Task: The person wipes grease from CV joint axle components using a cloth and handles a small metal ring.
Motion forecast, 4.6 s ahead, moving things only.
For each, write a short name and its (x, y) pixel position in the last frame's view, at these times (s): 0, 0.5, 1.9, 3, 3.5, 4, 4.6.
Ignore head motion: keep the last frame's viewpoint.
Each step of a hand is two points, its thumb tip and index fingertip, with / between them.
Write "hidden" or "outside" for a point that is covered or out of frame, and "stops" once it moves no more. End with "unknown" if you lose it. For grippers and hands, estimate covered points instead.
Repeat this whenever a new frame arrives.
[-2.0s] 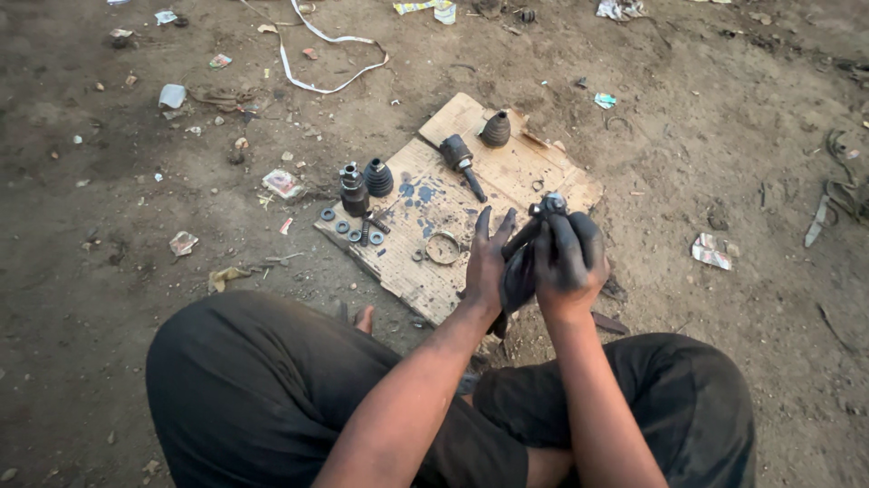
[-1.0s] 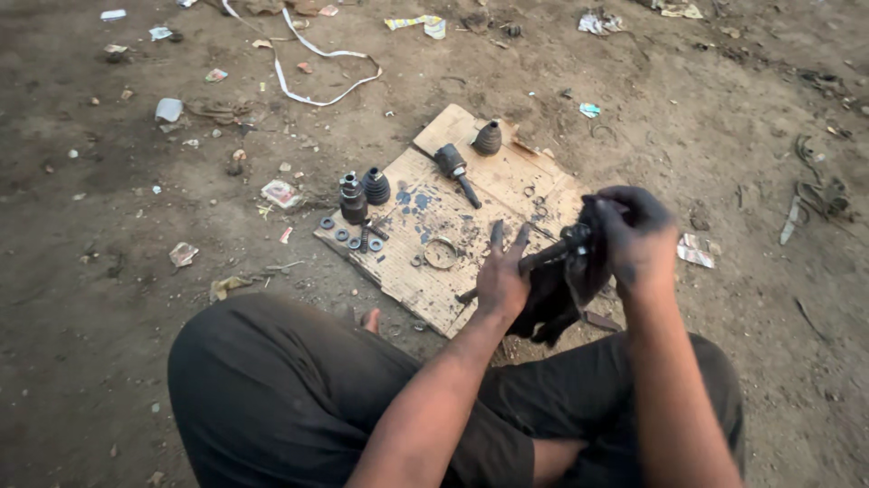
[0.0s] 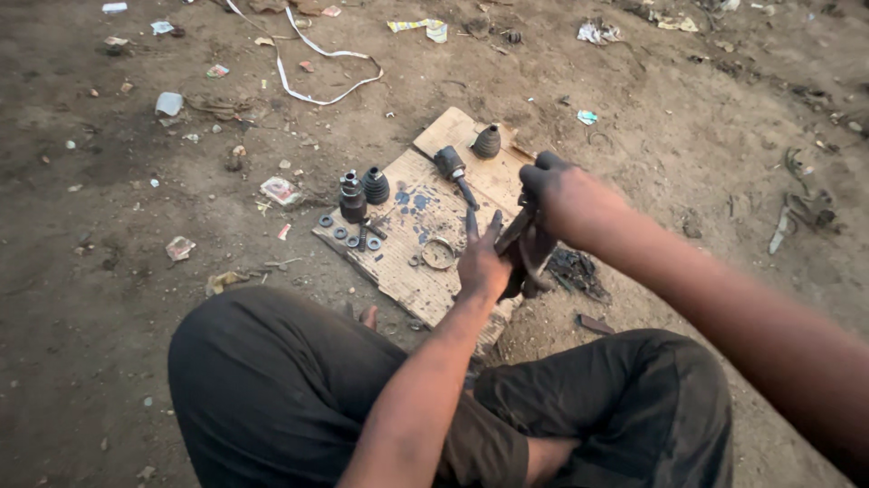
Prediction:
metal axle shaft with tripod end: (504, 241) (496, 242) (493, 244) (494, 252) (474, 246) (487, 239) (492, 238)
dark greasy cloth: (532, 253) (520, 258) (537, 235) (510, 259) (532, 208) (513, 281) (503, 263)
left hand: (505, 254)/(499, 212) (506, 245)/(500, 211) (501, 252)/(498, 219) (518, 250)/(510, 227) (484, 246)/(483, 221) (492, 245)/(495, 218) (509, 245)/(504, 213)
right hand: (544, 221)/(537, 192) (522, 233)/(510, 214) (561, 194)/(565, 187) (522, 233)/(515, 219) (599, 145)/(607, 143) (527, 199)/(526, 193) (526, 212)/(533, 205)

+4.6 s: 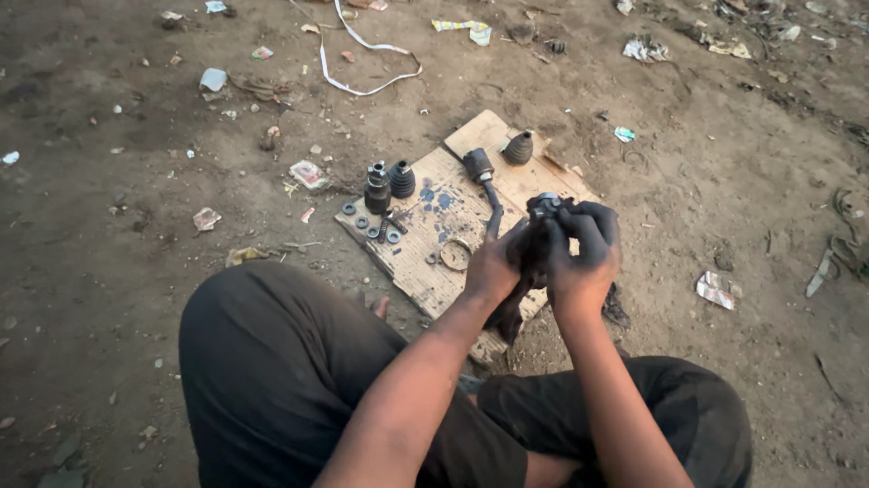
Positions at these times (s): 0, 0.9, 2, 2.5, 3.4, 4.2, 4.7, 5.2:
metal axle shaft with tripod end: (516, 247) (518, 246) (531, 260) (522, 257) (477, 230) (504, 239) (511, 235) (516, 253)
dark greasy cloth: (527, 274) (597, 238) (555, 243) (553, 224) (570, 231) (548, 214) (545, 216) (540, 241)
small metal roller ring: hidden hidden (580, 231) (563, 223) (622, 237) hidden hidden hidden
left hand: (532, 256)/(531, 223) (523, 251)/(528, 218) (532, 270)/(541, 235) (533, 256)/(536, 231) (497, 231)/(478, 206) (525, 249)/(520, 241) (536, 240)/(531, 213) (547, 253)/(543, 235)
right hand: (555, 224)/(564, 218) (710, 184)/(704, 195) (580, 206)/(570, 196) (611, 199)/(600, 196) (654, 218)/(640, 201) (580, 176)/(572, 181) (565, 197)/(553, 196) (566, 234)/(557, 229)

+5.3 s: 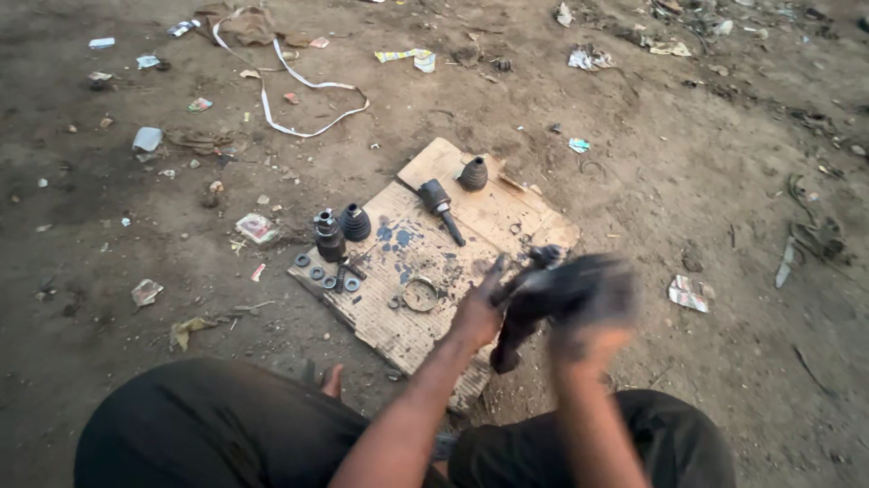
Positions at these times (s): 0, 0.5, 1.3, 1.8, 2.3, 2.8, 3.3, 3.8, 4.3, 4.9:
metal axle shaft with tripod end: (498, 296) (503, 303) (450, 272) (451, 292) (462, 298) (463, 291) (386, 216) (354, 286) (380, 246) (332, 169)
dark greasy cloth: (546, 296) (550, 293) (671, 340) (670, 326) (661, 337) (572, 316) (575, 321) (573, 318) stops
left hand: (517, 291)/(512, 269) (513, 314)/(511, 305) (472, 282)/(468, 257) (472, 267)/(472, 248) (475, 265)/(499, 243) (449, 238)/(503, 241) (417, 218)/(419, 230) (376, 277)/(367, 274) (399, 245)/(378, 253) (357, 171)/(342, 190)
right hand: (608, 268)/(590, 276) (511, 251)/(517, 261) (792, 324)/(788, 316) (757, 315)/(750, 306) (746, 308)/(740, 303) (623, 282)/(618, 281) (639, 272)/(638, 285) (634, 272)/(631, 279) (627, 269)/(620, 271) (619, 276)/(618, 277)

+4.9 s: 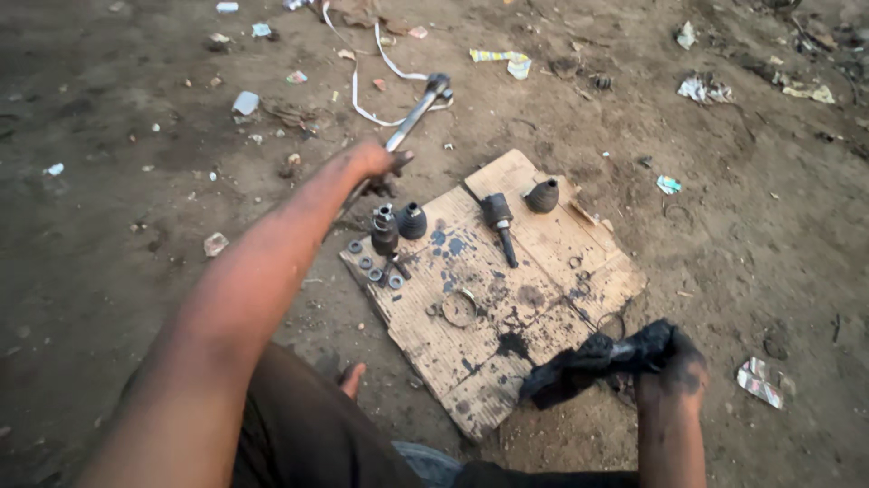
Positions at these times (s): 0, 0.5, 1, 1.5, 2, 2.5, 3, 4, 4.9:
metal axle shaft with tripod end: (384, 153) (392, 156) (485, 139) (456, 165) (457, 270) (437, 235) (429, 229) stops
dark greasy cloth: (600, 361) (592, 366) (596, 369) (595, 363) (604, 371) (605, 386) (603, 383) (595, 372) (574, 407)
left hand: (410, 159)/(393, 175) (420, 157)/(395, 158) (517, 143)/(515, 137) (474, 171)/(479, 166) (484, 276)/(479, 270) (458, 231)/(460, 223) (451, 213)/(450, 207) (560, 257)/(560, 240) (449, 287)/(487, 240)
right hand: (671, 329)/(670, 331) (666, 333)/(654, 342) (667, 336)/(649, 329) (676, 335)/(665, 341) (686, 342)/(675, 351) (695, 352)/(684, 357) (694, 355)/(679, 348) (672, 336)/(652, 333) (714, 352)/(672, 335)

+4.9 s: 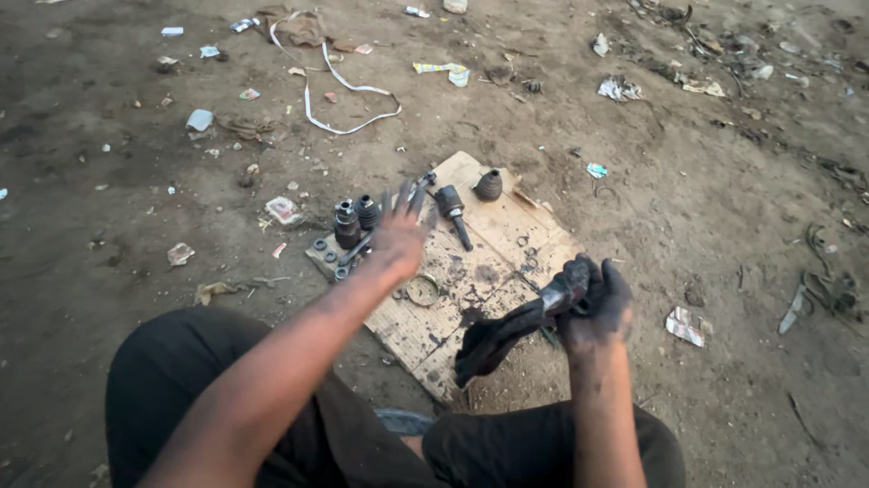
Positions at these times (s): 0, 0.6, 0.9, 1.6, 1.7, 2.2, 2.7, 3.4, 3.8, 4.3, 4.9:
dark greasy cloth: (519, 323) (493, 304) (467, 317) (455, 302) (456, 304) (459, 306) (461, 327) (485, 277) (486, 291) (480, 289) (487, 300)
small metal roller ring: hidden (537, 305) (500, 318) (536, 295) (531, 281) (487, 270) (484, 270) (480, 260) (476, 255) hidden hidden
left hand: (414, 251)/(442, 208) (491, 274)/(490, 275) (461, 233)/(470, 245) (459, 249)/(462, 244) (464, 259)/(477, 263) (486, 284)/(482, 255) (482, 278)/(482, 273) (475, 267)/(481, 258) (470, 268)/(474, 254) (484, 274)/(488, 272) (485, 288)/(488, 281)
right hand: (610, 263)/(580, 255) (554, 276)/(526, 266) (508, 291)/(487, 291) (542, 277)/(537, 275) (541, 271)/(532, 268) (532, 260)/(499, 249) (527, 260)/(494, 257) (509, 278)/(509, 272) (519, 272)/(523, 262) (487, 287)/(484, 260) (502, 286)/(498, 272)

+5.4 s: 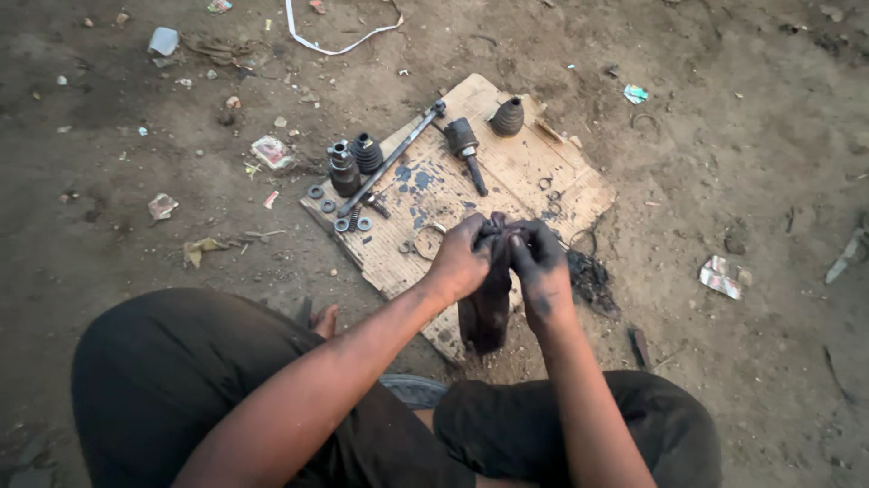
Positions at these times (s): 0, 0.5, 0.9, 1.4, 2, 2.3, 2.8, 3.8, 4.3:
dark greasy cloth: (489, 287) (503, 269) (480, 284) (501, 271) (520, 234) (528, 247) (519, 233) (447, 228) (525, 280)
small metal roller ring: hidden hidden hidden hidden (535, 219) (531, 216) (442, 192) hidden hidden
left hand: (491, 241)/(494, 224) (496, 251)/(496, 248) (500, 239)/(507, 226) (506, 233)/(513, 229) (521, 228)/(516, 211) (522, 234)/(522, 207) (467, 176)/(467, 175) (402, 178)/(408, 176) (437, 192)/(441, 192)
right hand: (512, 239)/(507, 229) (512, 242)/(503, 232) (508, 252)/(508, 234) (533, 245)/(539, 239) (544, 232)/(557, 217) (562, 226)/(564, 215) (563, 220)/(556, 215) (465, 279)/(467, 267) (555, 230)/(525, 225)

